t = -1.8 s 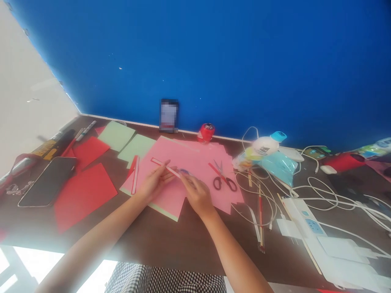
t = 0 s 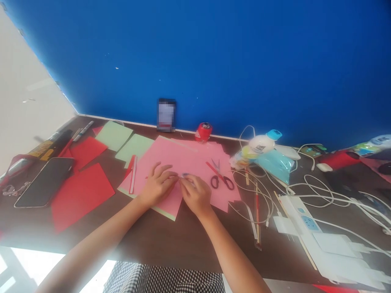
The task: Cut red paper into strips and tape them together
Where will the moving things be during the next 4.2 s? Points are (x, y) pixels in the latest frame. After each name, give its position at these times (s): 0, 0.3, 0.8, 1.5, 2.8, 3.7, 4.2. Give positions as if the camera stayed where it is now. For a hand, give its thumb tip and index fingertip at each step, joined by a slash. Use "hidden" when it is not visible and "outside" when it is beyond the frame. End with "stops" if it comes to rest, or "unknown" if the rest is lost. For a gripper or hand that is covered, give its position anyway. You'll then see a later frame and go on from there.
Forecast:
taped red paper strip: (165, 177) (164, 178) (151, 167) (150, 170) (144, 169) (134, 173) (137, 181)
left hand: (177, 182)/(180, 179) (176, 184)/(179, 183) (149, 153)/(156, 153) (156, 160)/(156, 157) (148, 154)/(153, 157) (136, 155)/(129, 150) (160, 156)/(158, 156)
right hand: (184, 181)/(180, 179) (183, 182)/(179, 181) (188, 183)/(184, 180) (190, 180)/(186, 179) (191, 180)/(187, 179) (196, 182)/(191, 182) (191, 184)/(186, 184)

